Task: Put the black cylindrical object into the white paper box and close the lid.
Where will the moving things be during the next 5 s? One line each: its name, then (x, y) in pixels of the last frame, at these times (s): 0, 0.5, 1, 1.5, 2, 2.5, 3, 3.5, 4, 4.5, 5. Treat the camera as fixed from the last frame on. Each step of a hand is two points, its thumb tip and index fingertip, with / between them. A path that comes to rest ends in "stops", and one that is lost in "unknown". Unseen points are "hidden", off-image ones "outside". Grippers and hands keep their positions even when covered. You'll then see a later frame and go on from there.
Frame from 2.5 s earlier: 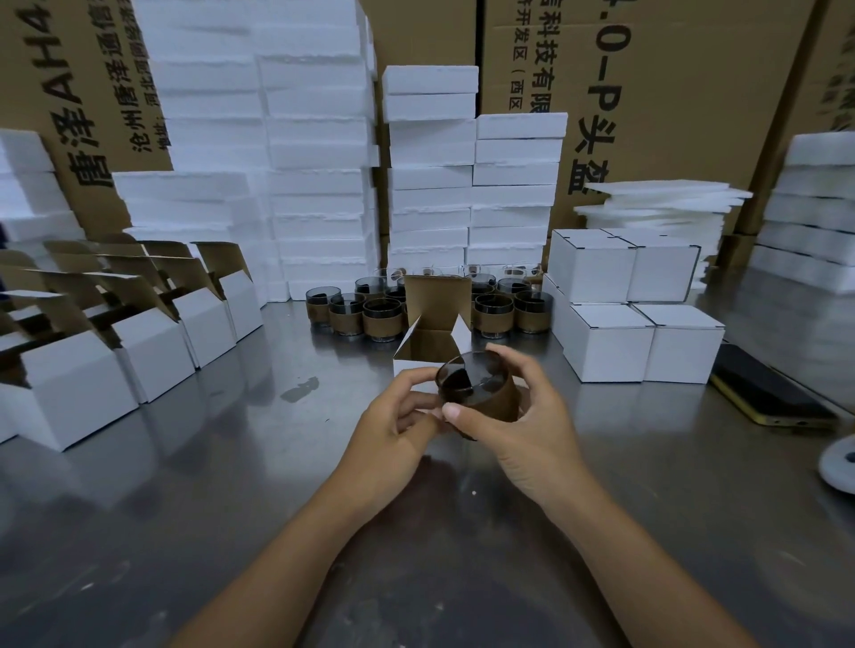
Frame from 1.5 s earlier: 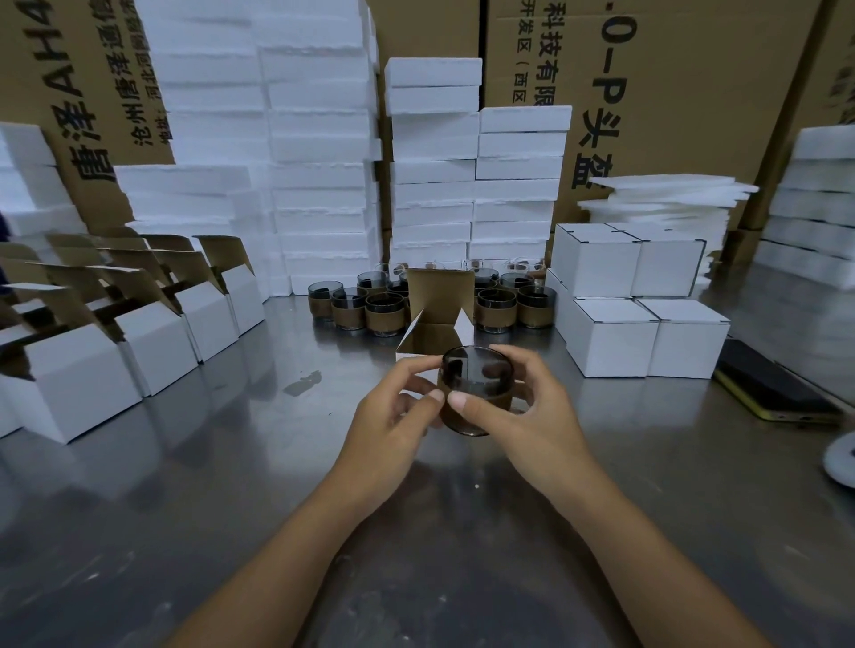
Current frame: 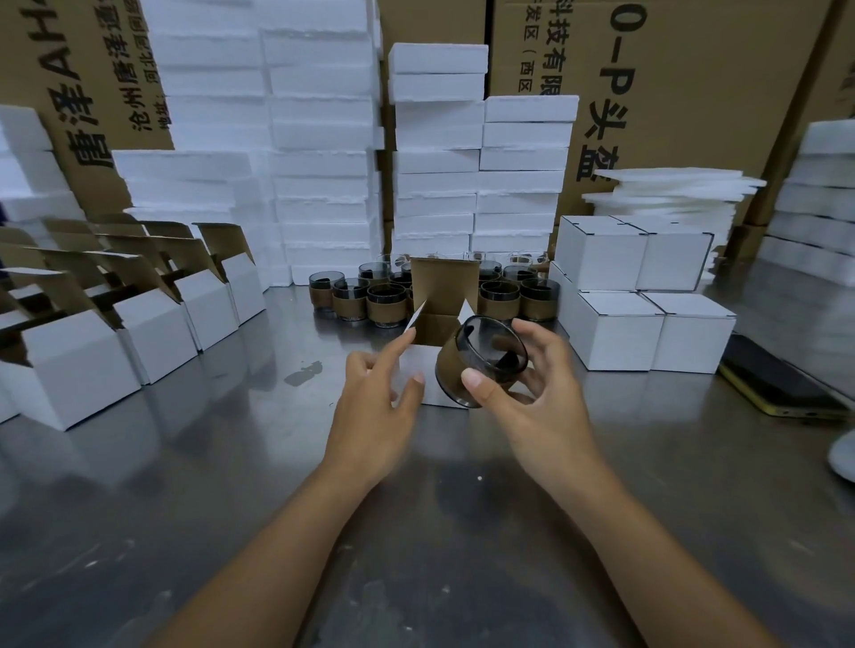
dark glass cup with brown band: (481, 361) (483, 345) (500, 336) (523, 328) (503, 376) (487, 382) hidden hidden hidden hidden hidden
small white paper box: (436, 347) (443, 377) (494, 407) (493, 405) (493, 404) (488, 407) (485, 408) (482, 415) (479, 414) (474, 409) (470, 403)
left hand: (419, 366)/(415, 321) (434, 370)/(435, 361) (476, 388)/(477, 384) (477, 389)/(479, 388) (483, 393)/(466, 394) (467, 373)/(472, 358) (456, 370)/(438, 322) (454, 370)/(455, 352) (440, 348)/(451, 359) (430, 363)/(444, 343) (444, 370)/(427, 334)
right hand: (461, 374)/(505, 322) (470, 363)/(506, 301) (489, 346)/(528, 292) (493, 354)/(495, 335) (481, 370)/(485, 375) (507, 350)/(483, 350) (500, 365)/(516, 322) (522, 363)/(500, 354) (483, 355)/(489, 343) (470, 366)/(477, 358) (435, 421)/(475, 350)

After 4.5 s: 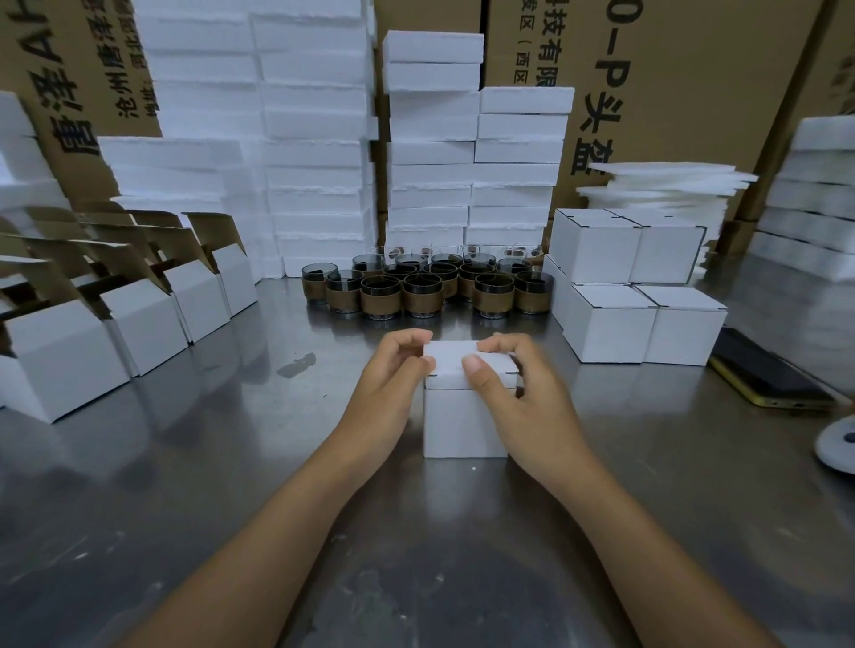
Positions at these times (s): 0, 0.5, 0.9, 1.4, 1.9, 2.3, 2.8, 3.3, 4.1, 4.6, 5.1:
small white paper box: (469, 399) (465, 394) (487, 355) (697, 245) (681, 264) (671, 262) stops
small white paper box: (52, 358) (52, 358) (52, 358) (52, 358) (52, 358) (52, 358) (52, 358) (52, 358) (37, 358) (294, 290) (397, 335)
left hand: (425, 354)/(439, 334) (439, 361)/(422, 325) (422, 353)/(414, 335) (430, 367)/(432, 354) (431, 370)/(437, 359) (429, 367)/(436, 354) (408, 369)/(419, 360) (310, 351)/(315, 338) (52, 355)/(41, 347) (323, 336)/(315, 329) (427, 357)/(422, 348)
right hand: (464, 356)/(472, 349) (430, 412)/(470, 341) (476, 378)/(510, 306) (668, 243)/(734, 204) (654, 264)/(717, 229) (566, 263)/(574, 235) (486, 384)/(480, 385) (483, 392)/(478, 392) (482, 397)/(475, 395) (484, 395)/(475, 394) (475, 392)/(470, 393)

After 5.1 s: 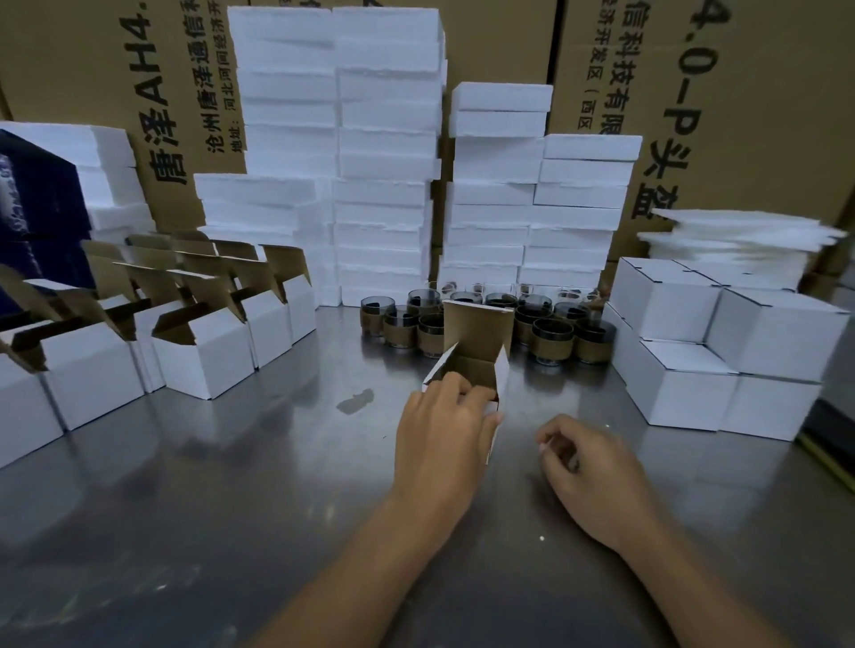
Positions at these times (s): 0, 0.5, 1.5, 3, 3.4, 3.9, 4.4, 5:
small white paper box: (468, 387) (470, 369) (465, 376) stops
dark glass cup with brown band: (552, 342) (552, 342) (557, 362) (528, 408) (525, 412) (520, 406) (528, 406) (512, 393)
left hand: (494, 410)/(489, 400) (494, 405)/(477, 388) (518, 417)/(521, 410) (493, 395)/(500, 415) (500, 397)/(500, 409) (487, 394)/(511, 411) (482, 379)/(528, 413) (491, 388)/(501, 372)
right hand: (540, 450)/(536, 451) (551, 384)/(548, 387) (532, 350)/(565, 343) (556, 380)/(509, 392) (547, 385)/(497, 394) (551, 380)/(539, 380) (501, 407)/(554, 365) (473, 426)/(518, 374)

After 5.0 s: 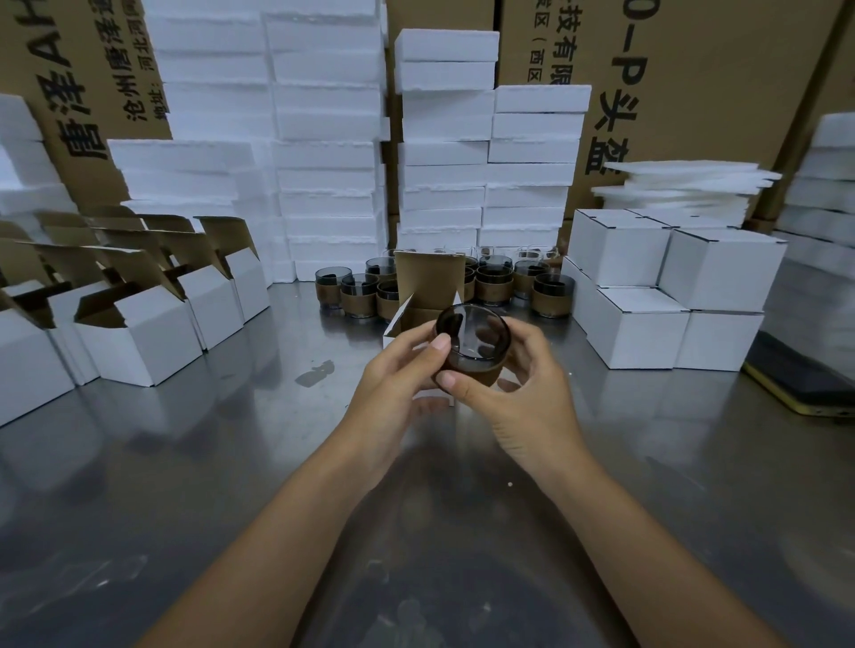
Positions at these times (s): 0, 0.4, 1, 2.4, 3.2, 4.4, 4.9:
small white paper box: (422, 325) (422, 325) (422, 325) (422, 325) (482, 393) stops
dark glass cup with brown band: (472, 343) (481, 340) (491, 345) (489, 343) (494, 322) (483, 335) hidden
left hand: (449, 339)/(459, 324) (464, 358)/(455, 314) (446, 339)/(471, 333) (411, 343)/(421, 315) (473, 383)/(471, 360) (471, 386)/(456, 376) (478, 378)/(466, 368)
right hand: (433, 380)/(476, 324) (439, 373)/(486, 313) (478, 329)/(485, 325) (445, 367)/(497, 309) (468, 337)/(504, 294) (465, 362)/(478, 350) (480, 344)/(465, 363)

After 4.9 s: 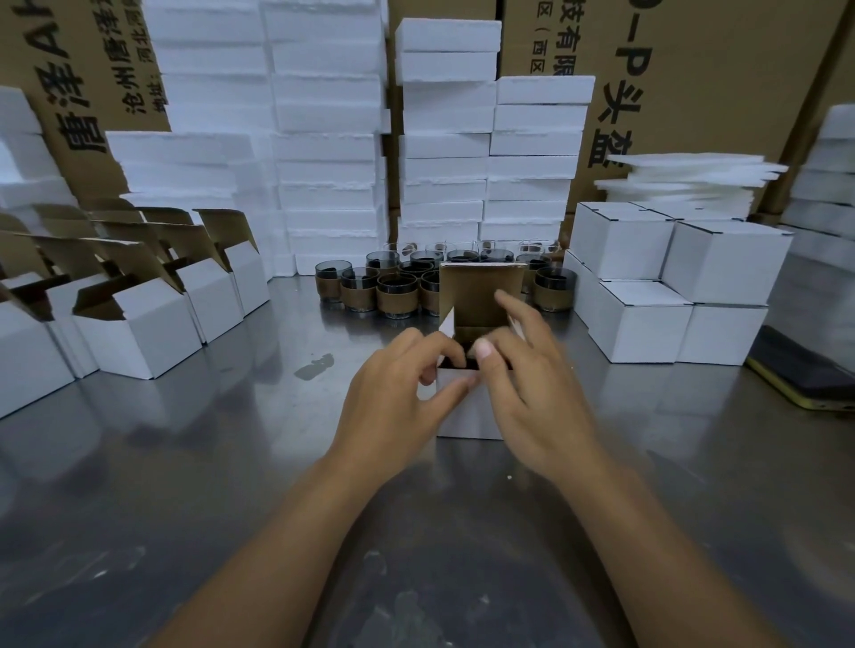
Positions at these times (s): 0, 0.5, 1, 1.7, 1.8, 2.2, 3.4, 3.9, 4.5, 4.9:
small white paper box: (476, 382) (472, 380) (471, 391) (465, 389) (462, 387) (464, 389) (473, 371) (632, 245) (661, 259) (648, 258)
left hand: (477, 370)/(466, 361) (449, 341)/(423, 302) (438, 349)/(449, 326) (423, 317)/(427, 315) (421, 324)/(424, 313) (421, 323)/(428, 314) (426, 342)/(419, 321) (435, 342)/(434, 326) (441, 346)/(447, 330) (443, 345)/(447, 330)
right hand: (480, 336)/(464, 356) (488, 343)/(502, 313) (491, 349)/(486, 321) (486, 329)/(475, 330) (478, 331)/(471, 331) (486, 327)/(474, 337) (454, 383)/(497, 324) (598, 246)/(645, 196) (616, 254)/(676, 227) (531, 298)/(536, 283)

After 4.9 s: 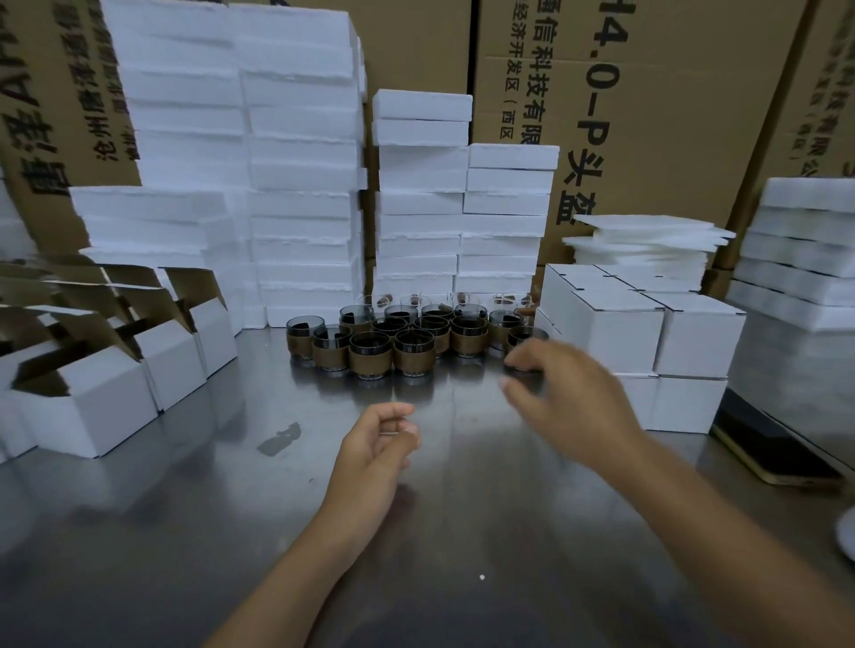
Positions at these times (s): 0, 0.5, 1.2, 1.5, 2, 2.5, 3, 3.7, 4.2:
small white paper box: (85, 397) (85, 397) (86, 399) (146, 401) (377, 410) (386, 408) (379, 397) stops
dark glass cup with brown band: (413, 353) (413, 353) (413, 353) (413, 353) (413, 353) hidden hidden (474, 370) (440, 430)
left hand: (413, 423)/(417, 408) (346, 416)/(356, 403) (58, 413)/(56, 385) (151, 399)/(149, 390) (390, 408)/(389, 400) (414, 420)/(407, 405) (434, 433)/(438, 439) (413, 421)/(416, 434) (401, 424)/(431, 420)
right hand: (501, 375)/(506, 359) (498, 452)/(495, 451) (493, 459)/(490, 465) (492, 457)/(492, 461) (495, 448)/(495, 454) (479, 437)/(473, 431) (428, 364)/(421, 333) (450, 361)/(479, 355) (447, 409)/(443, 398)

